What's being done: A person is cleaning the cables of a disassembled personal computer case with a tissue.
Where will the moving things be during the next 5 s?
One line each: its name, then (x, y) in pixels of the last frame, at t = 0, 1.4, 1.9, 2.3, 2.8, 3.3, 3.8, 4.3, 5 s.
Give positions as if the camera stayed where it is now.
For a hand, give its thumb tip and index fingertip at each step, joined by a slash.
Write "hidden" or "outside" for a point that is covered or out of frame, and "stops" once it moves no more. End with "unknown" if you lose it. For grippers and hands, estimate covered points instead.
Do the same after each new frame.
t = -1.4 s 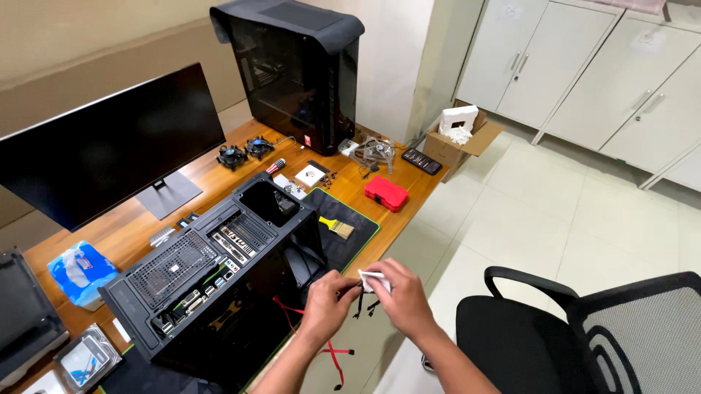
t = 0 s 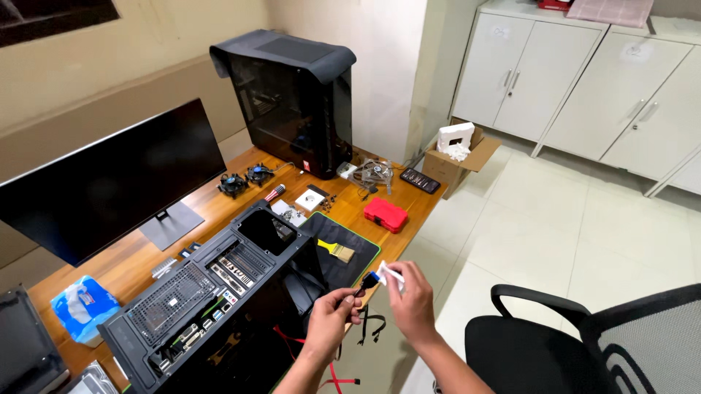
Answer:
white tissue: (390, 275) (363, 290) (357, 278) (352, 293) (344, 297) (317, 307) (346, 330) (359, 348) (350, 364)
black cable with blue connector: (361, 288) (350, 281) (354, 262) (347, 278) (339, 292) (310, 289) (340, 339) (360, 376) (364, 350)
left hand: (353, 298)/(363, 292) (360, 280)/(350, 272) (354, 247)/(349, 254) (349, 262)/(347, 267) (345, 274)/(343, 279) (301, 269)/(302, 269) (326, 357)/(332, 343) outside (348, 389)/outside
right hand: (385, 275)/(385, 271) (365, 286)/(360, 285) (361, 278)/(352, 283) (355, 291)/(352, 289) (345, 298)/(341, 299) (320, 307)/(320, 303) (356, 331)/(344, 321) (362, 356)/(354, 348) (345, 369)/(339, 367)

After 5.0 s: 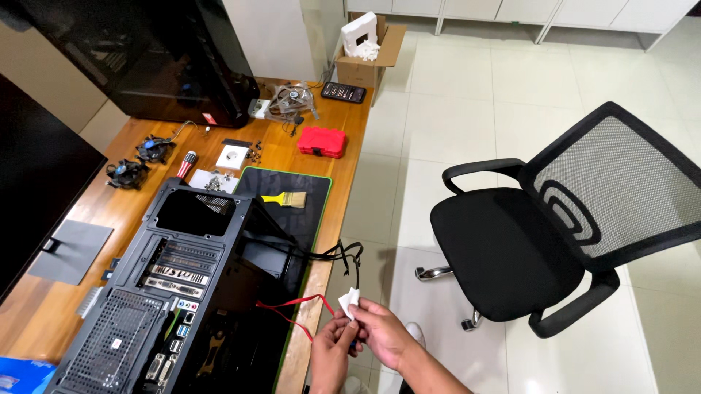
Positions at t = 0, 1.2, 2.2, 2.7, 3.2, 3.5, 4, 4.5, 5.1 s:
white tissue: (349, 302) (344, 285) (336, 293) (332, 253) (337, 251) (340, 246) (342, 265) (330, 286) (327, 275)
black cable with blue connector: (357, 282) (349, 300) (338, 273) (319, 258) (338, 264) (346, 272) (348, 276) (331, 279) (335, 290)
left hand: (356, 323)/(360, 325) (347, 331)/(355, 346) (341, 312)/(348, 320) (323, 281)/(333, 288) (335, 302)/(345, 314) (343, 316)/(352, 326) (350, 321)/(346, 334) (334, 310)/(345, 325) (330, 318)/(340, 315)
right hand: (347, 308)/(340, 309) (341, 278)/(337, 285) (337, 285)/(326, 291) (332, 247)/(321, 252) (339, 242)/(333, 249) (336, 245)/(333, 248) (342, 259)/(337, 267) (326, 277)/(330, 296) (325, 267)/(325, 279)

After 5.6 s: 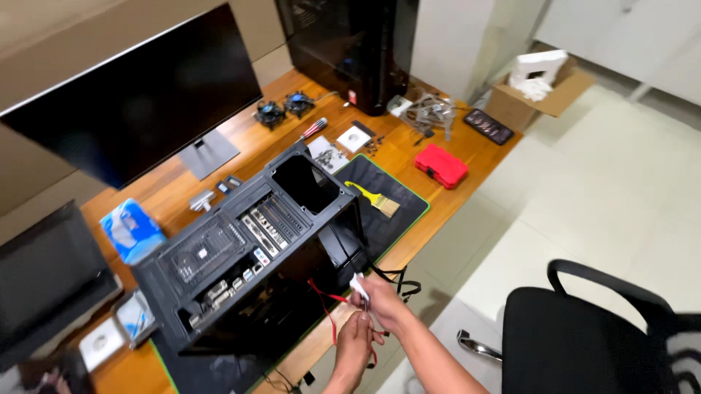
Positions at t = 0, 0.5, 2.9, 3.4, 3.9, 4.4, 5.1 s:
white tissue: (358, 286) (346, 275) (319, 261) (311, 243) (303, 225) (309, 230) (332, 257)
black cable with blue connector: (365, 303) (361, 295) (351, 303) (359, 305) (378, 314) (351, 276) (347, 282)
right hand: (357, 274)/(357, 288) (342, 263)/(343, 274) (319, 247)/(323, 259) (296, 217)/(302, 225) (301, 220)/(305, 222) (307, 222)/(309, 231) (336, 250)/(332, 259)

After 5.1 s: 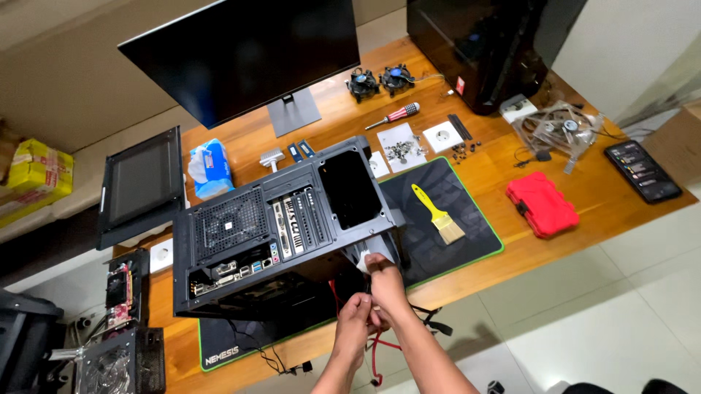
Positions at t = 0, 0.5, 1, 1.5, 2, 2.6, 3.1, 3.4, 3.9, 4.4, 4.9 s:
white tissue: (364, 262) (373, 282) (387, 332) (396, 367) outside outside outside outside outside outside (513, 392)
black cable with blue connector: (369, 293) (379, 311) (379, 299) (392, 324) (382, 369) (371, 378) (334, 368) (348, 353) (369, 328) (384, 280) (375, 269)
left hand: (367, 296)/(375, 305) (359, 276)/(367, 288) (368, 269)/(373, 267) (382, 293)/(397, 302) (369, 309)/(389, 326) (366, 347)/(376, 368) (340, 368)/(348, 385) (348, 377)/(354, 384) (368, 360)/(366, 365) (388, 297)/(388, 301) (380, 263)/(376, 265)
right hand: (370, 256)/(364, 263) (373, 274)/(369, 284) (387, 324)/(378, 334) (395, 357)/(387, 370) outside outside outside outside outside outside (516, 393)/(510, 392)

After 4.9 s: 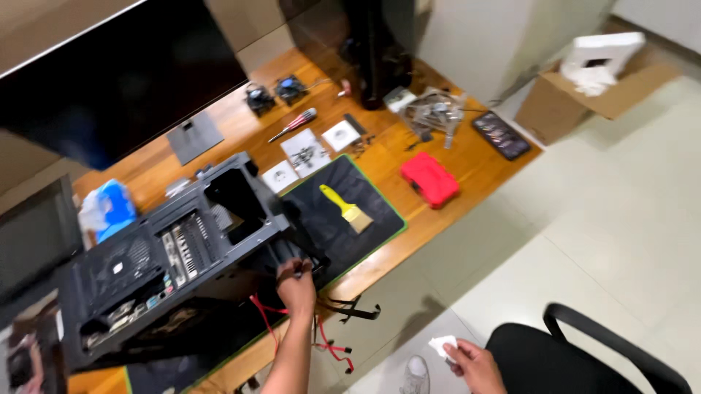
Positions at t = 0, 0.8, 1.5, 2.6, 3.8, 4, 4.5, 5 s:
white tissue: (442, 346) (321, 282) (300, 247) (302, 228) hidden hidden hidden hidden
flat black ribbon cable: (344, 308) (311, 323) (297, 328) (281, 250) (298, 258) (300, 266) (298, 249) (297, 254)
left hand: (307, 261)/(304, 264) (290, 289)/(300, 282) (289, 289)/(279, 282) (291, 282)/(294, 250) (302, 291)/(297, 260) (297, 293)/(296, 260) (299, 280)/(297, 253) (299, 281)/(298, 253)
right hand: (444, 347)/(441, 347) (321, 287)/(324, 280) (305, 259)/(301, 243) (298, 234)/(306, 221) (287, 222)/(292, 201) (282, 217)/(289, 203) (292, 207)/(292, 201) (297, 210)/(293, 204)

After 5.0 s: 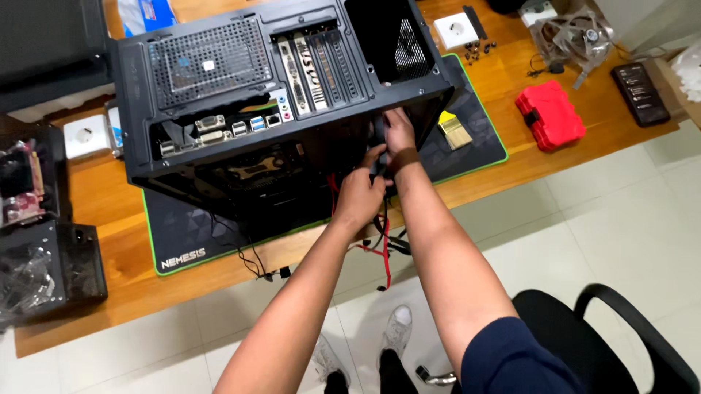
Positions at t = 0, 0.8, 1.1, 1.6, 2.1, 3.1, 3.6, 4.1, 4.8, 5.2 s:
white tissue: hidden (384, 87) hidden hidden hidden (397, 139) (386, 140) (384, 160) (380, 134) (377, 102)
flat black ribbon cable: (378, 148) (373, 154) (373, 151) (370, 156) (371, 151) (371, 154) (370, 152) (370, 153) (368, 160) (364, 158)
left hand: (382, 177)/(389, 145) (379, 182)/(380, 153) (392, 174)/(385, 148) (382, 148)/(378, 144) (375, 185)/(373, 151) (377, 182)/(379, 160) (378, 180)/(377, 165) (376, 171)/(376, 158) (368, 180)/(370, 169) (369, 188)/(372, 170)
right hand: (386, 97)/(381, 90) (378, 107)/(386, 90) (365, 99)/(364, 90) (360, 104)/(364, 93) (366, 97)/(367, 88) (393, 150)/(389, 142) (382, 143)/(376, 140) (378, 165)/(376, 152) (385, 131)/(382, 124) (375, 101)/(374, 99)

